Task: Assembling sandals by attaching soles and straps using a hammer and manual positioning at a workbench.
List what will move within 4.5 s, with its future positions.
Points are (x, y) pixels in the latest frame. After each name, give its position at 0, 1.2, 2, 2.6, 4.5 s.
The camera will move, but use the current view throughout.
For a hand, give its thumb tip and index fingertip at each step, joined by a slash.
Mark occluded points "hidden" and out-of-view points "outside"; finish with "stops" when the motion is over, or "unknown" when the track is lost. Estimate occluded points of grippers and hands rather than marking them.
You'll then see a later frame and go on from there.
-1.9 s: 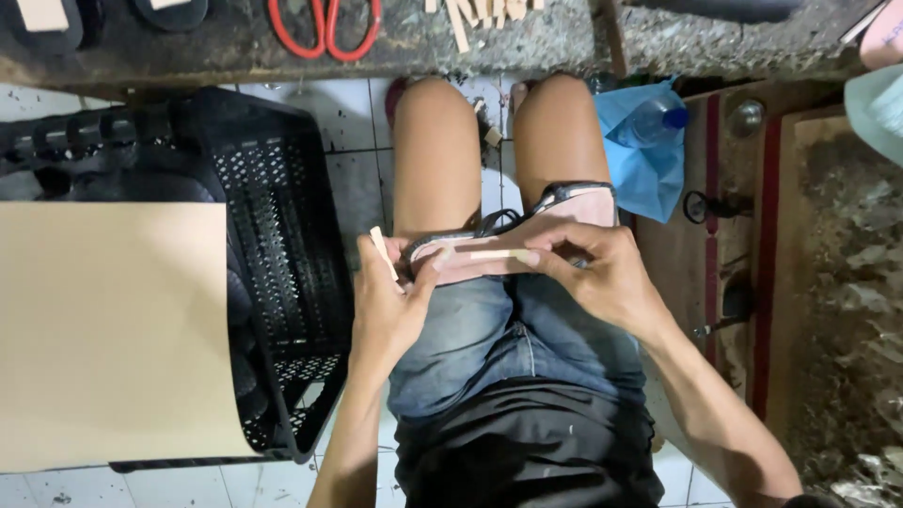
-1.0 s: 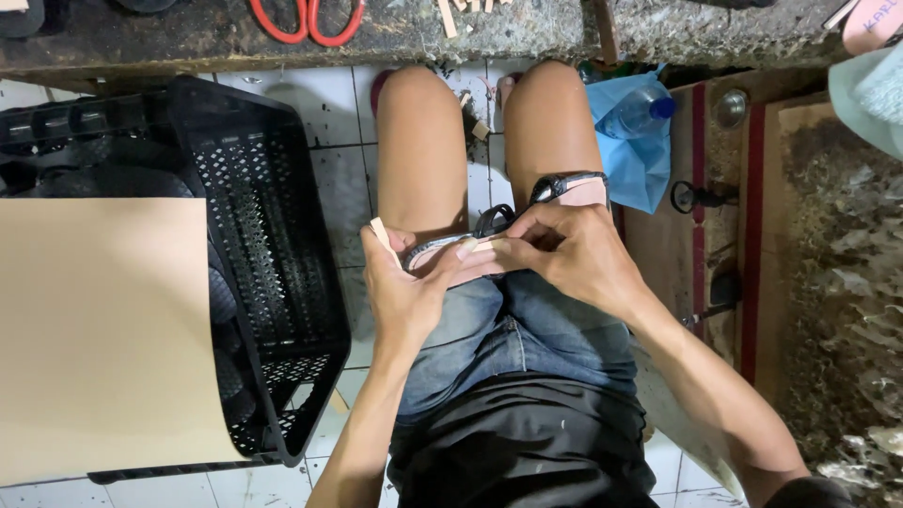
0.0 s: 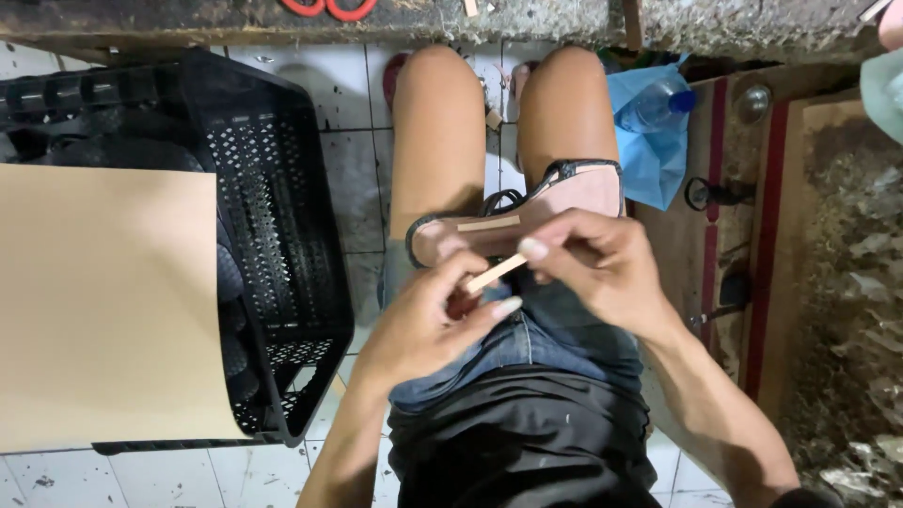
sandal upper with pink insole and black straps: (519, 222) (539, 228) (541, 221) (579, 257) (829, 366)
thin beige strip: (488, 223) (510, 227) (509, 220) (559, 255) (839, 352)
thin beige strip: (495, 272) (507, 254) (518, 245) (552, 274) (802, 341)
left hand: (500, 305)/(491, 283) (494, 264)/(457, 215) (502, 250)/(481, 209) (509, 268)/(465, 183) (836, 304)/(797, 290)
right hand: (528, 254)/(525, 250) (535, 260)/(537, 254) (532, 242)/(537, 216) (585, 266)/(596, 215) outside

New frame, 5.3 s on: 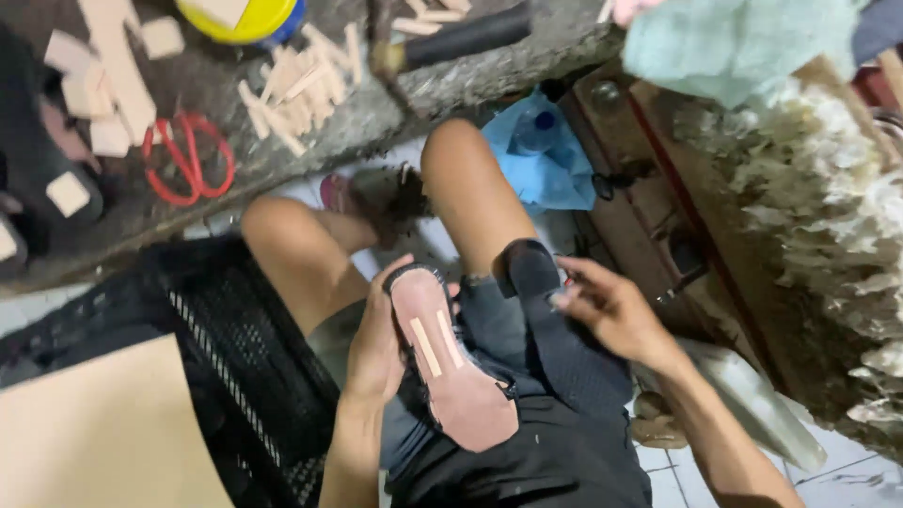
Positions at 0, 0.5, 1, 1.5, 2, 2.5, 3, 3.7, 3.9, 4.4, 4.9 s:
sandal upper with pink insole and black straps: (449, 361) (415, 348) (421, 378) (422, 382) (421, 387) (423, 375) (414, 376) (407, 416) (407, 368) (457, 337) (467, 331)
black heeled sandal sole: (562, 332) (482, 398) (463, 401) (464, 399) (460, 398) (466, 406) (456, 404) (422, 436) (424, 393) (478, 361) (493, 357)
left hand: (395, 288)/(411, 258) (376, 319)/(415, 285) (384, 338)/(424, 304) (382, 336)/(427, 303) (382, 338)/(424, 304) (438, 390)/(406, 309) (422, 377)/(405, 318) (404, 411)/(390, 353) (344, 390)/(334, 340) (440, 421)/(433, 353) (460, 405)/(454, 369)
right hand: (556, 304)/(554, 262) (493, 380)/(487, 314) (484, 384)/(477, 319) (482, 384)/(478, 317) (479, 384)/(476, 315) (496, 379)/(488, 316) (479, 384)/(473, 322) (449, 416)/(434, 359) (488, 433)/(444, 339) (530, 357)/(522, 347) (495, 383)/(500, 363)

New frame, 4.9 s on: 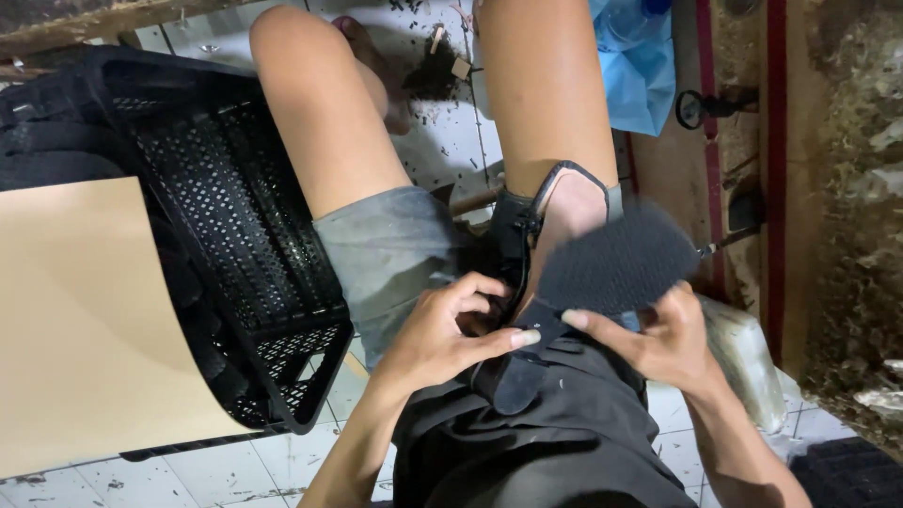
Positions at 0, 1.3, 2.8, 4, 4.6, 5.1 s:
sandal upper with pink insole and black straps: (543, 254) (541, 246) (544, 248) (518, 256) (465, 315) (463, 327)
black heeled sandal sole: (571, 292) (563, 287) (560, 284) (540, 294) (469, 354) (464, 346)
left hand: (525, 340)/(510, 295) (523, 320)/(511, 288) (545, 307)/(519, 299) (523, 301)/(494, 307) (419, 344)/(404, 321) (420, 337)/(407, 320)
right hand: (566, 322)/(580, 301) (560, 297)/(569, 288) (591, 265)/(606, 242) (594, 254)/(602, 241) (519, 315)/(530, 288) (507, 311)/(524, 273)

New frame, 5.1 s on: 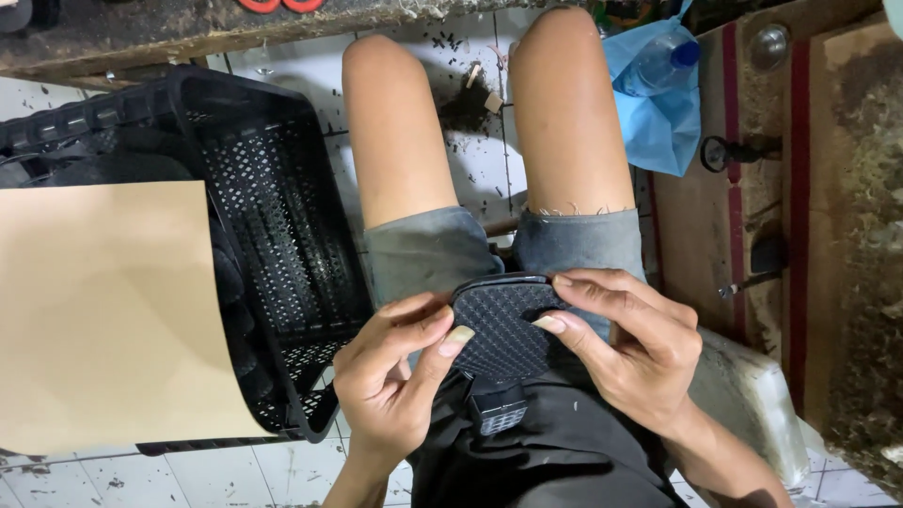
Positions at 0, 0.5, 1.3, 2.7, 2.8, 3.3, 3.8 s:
sandal upper with pink insole and black straps: (501, 332) (498, 336) (501, 336) (459, 347) (460, 347) (489, 329) (489, 326)
black heeled sandal sole: (501, 350) (496, 353) (501, 350) (459, 353) (459, 353) (491, 331) (474, 336)
left hand: (460, 339)/(450, 321) (464, 336)/(454, 319) (472, 318)/(453, 320) (402, 313)/(383, 347) (401, 317)/(379, 349) (465, 329)/(442, 311) (474, 350)/(448, 296)
right hand: (542, 320)/(560, 285) (542, 317)/(562, 282) (540, 303)/(557, 270) (470, 364)/(482, 284) (468, 347)/(484, 286) (534, 267)/(532, 254) (480, 353)/(467, 318)

